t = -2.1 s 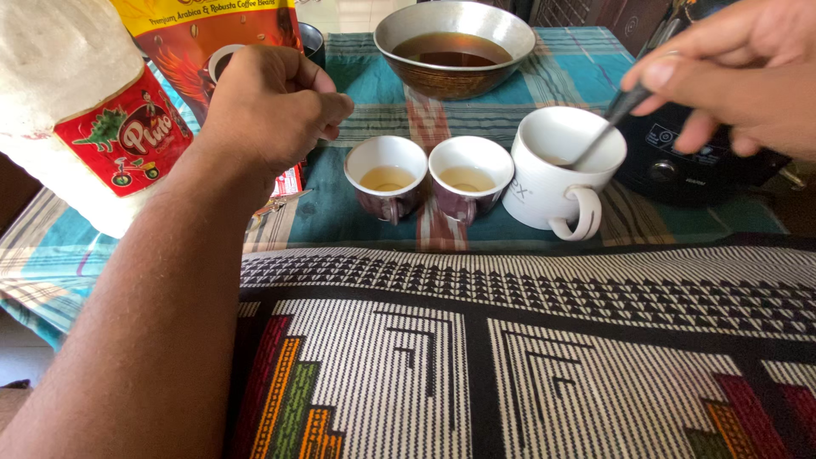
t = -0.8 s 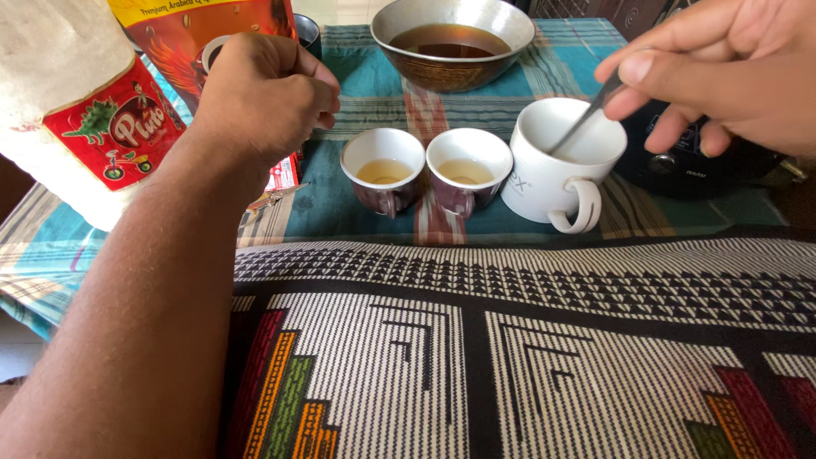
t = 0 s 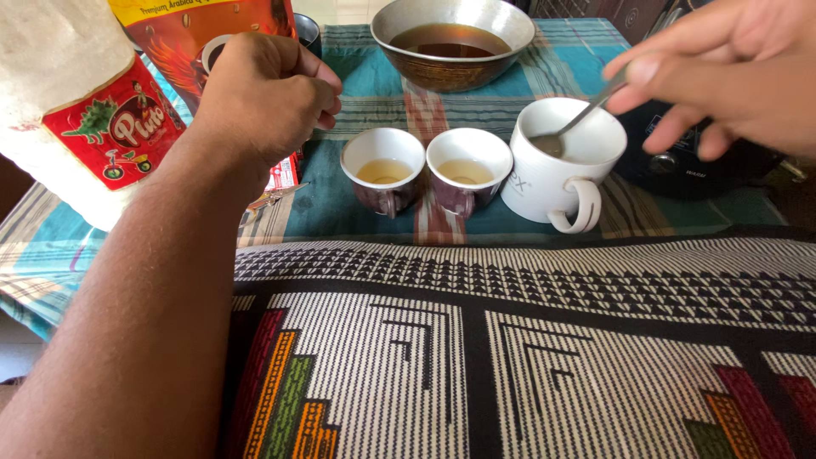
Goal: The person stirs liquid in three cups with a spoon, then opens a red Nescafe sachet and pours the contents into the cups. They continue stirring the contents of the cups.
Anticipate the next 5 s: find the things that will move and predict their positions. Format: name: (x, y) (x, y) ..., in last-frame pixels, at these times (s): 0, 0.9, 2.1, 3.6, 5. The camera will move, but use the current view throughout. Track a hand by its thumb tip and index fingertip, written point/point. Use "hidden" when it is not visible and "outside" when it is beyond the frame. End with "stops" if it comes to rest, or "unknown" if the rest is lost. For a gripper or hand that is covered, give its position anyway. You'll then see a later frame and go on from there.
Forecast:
metal spoon: (588, 111) (609, 117) (620, 118) (585, 106) (612, 117)
left hand: (325, 94)/(333, 91) (335, 106)/(349, 105) (407, 188)/(388, 138) (407, 188)/(393, 153) (410, 189)/(386, 138)
right hand: (647, 67)/(630, 68) (661, 51)/(644, 61) (672, 54)/(658, 69) (643, 66)/(619, 71) (675, 47)/(654, 69)

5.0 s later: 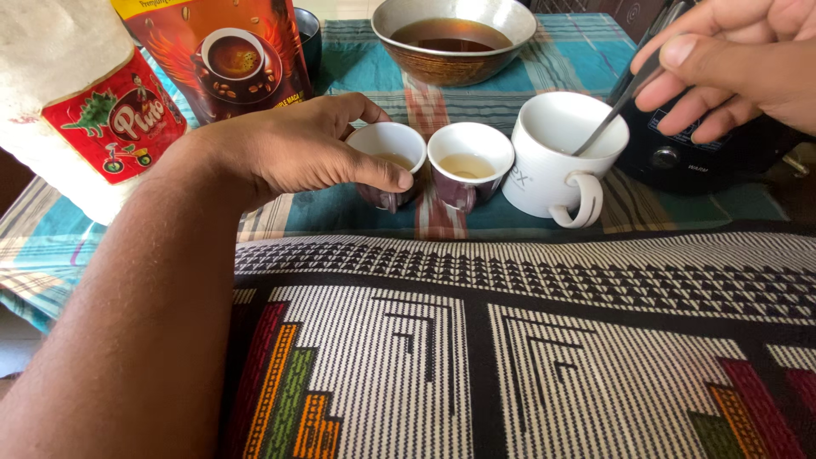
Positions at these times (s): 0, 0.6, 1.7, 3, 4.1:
metal spoon: (612, 115) (608, 99) stops
right hand: (674, 44)/(653, 67) (674, 48)/(650, 47) (689, 48)/(671, 51) (678, 48)/(663, 60) (677, 52)/(673, 62)

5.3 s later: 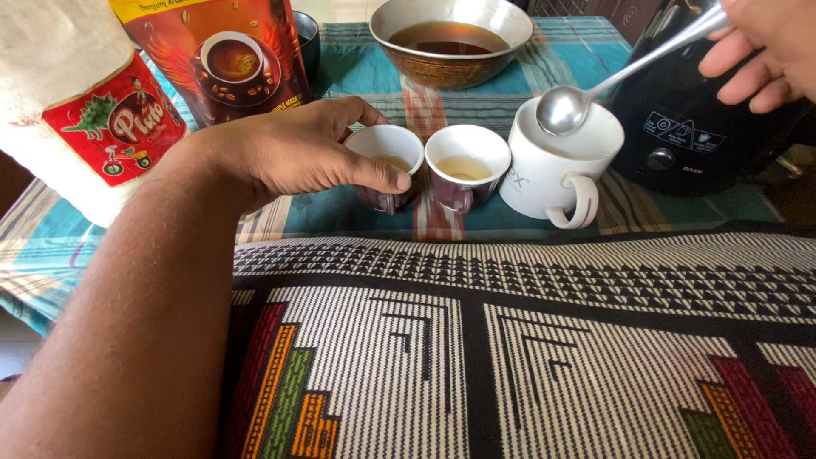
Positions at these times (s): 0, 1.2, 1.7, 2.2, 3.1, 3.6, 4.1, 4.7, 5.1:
metal spoon: (625, 74) (608, 111) (610, 115) (592, 109) (607, 108) (611, 120) (588, 112) (594, 110) (629, 72)
left hand: (402, 186)/(381, 144) (403, 199)/(384, 149) (410, 197)/(380, 146) (408, 198)/(386, 157) (404, 196)/(391, 159) (404, 199)/(389, 157) (404, 196)/(388, 164) (411, 194)/(387, 164) (404, 199)/(389, 154)
right hand: outside/(715, 38) (665, 40)/(658, 63) (658, 50)/(651, 77) (645, 50)/(632, 81) (663, 34)/(651, 61) (661, 51)/(654, 82) (646, 52)/(631, 81) (648, 41)/(631, 79) outside/(706, 28)

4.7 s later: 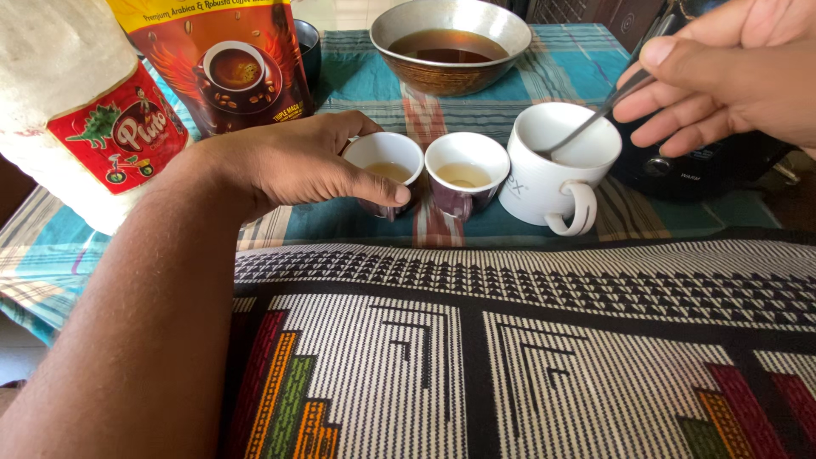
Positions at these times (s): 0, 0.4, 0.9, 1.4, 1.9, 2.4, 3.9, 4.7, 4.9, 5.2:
metal spoon: (595, 116) (630, 77) (588, 42) (522, 67) (502, 103) (497, 134) (491, 139) (489, 136) (503, 139) (493, 139)
left hand: (413, 199)/(389, 169) (406, 204)/(391, 159) (402, 207)/(386, 133) (395, 202)/(385, 129) (402, 207)/(378, 145) (398, 215)/(376, 144) (400, 209)/(376, 159) (399, 213)/(362, 127) stops
right hand: (649, 48)/(632, 85) (730, 4)/(706, 34) outside/(700, 22) outside (527, 34)/(531, 60) (521, 60)/(530, 86) (524, 61)/(529, 76) (528, 68)/(528, 83) (530, 62)/(537, 85) (526, 63)/(528, 78)

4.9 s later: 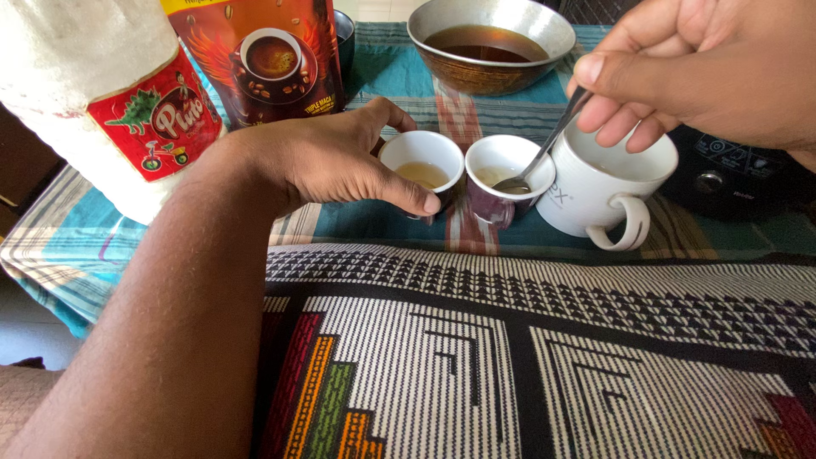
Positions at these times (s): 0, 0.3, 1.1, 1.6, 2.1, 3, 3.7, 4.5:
metal spoon: (546, 147) (537, 146) (540, 146) (537, 141) (537, 142) (537, 132) (549, 147) (544, 142)
left hand: (436, 219)/(405, 126) (435, 219)/(404, 130) (442, 215)/(404, 143) (435, 214)/(409, 149) (443, 214)/(408, 149) (442, 211)/(409, 157) (438, 214)/(414, 162) (434, 213)/(415, 160)

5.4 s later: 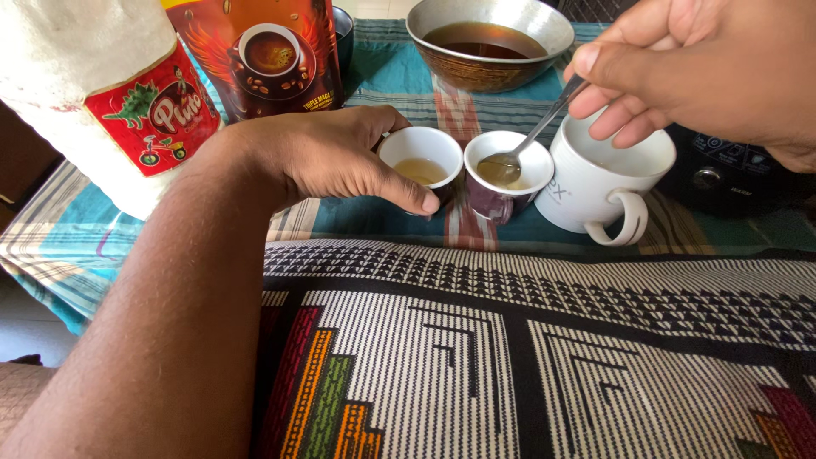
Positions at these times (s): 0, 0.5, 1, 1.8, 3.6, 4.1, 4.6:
metal spoon: (535, 130) (534, 141) (532, 135) (539, 138) (468, 86) (456, 97) (447, 129)
right hand: (584, 59)/(584, 79) (579, 65)/(578, 90) (581, 66)/(578, 78) (578, 67)/(586, 85) (574, 6)/(543, 31) (549, 21)/(530, 48) (497, 60)/(493, 66)

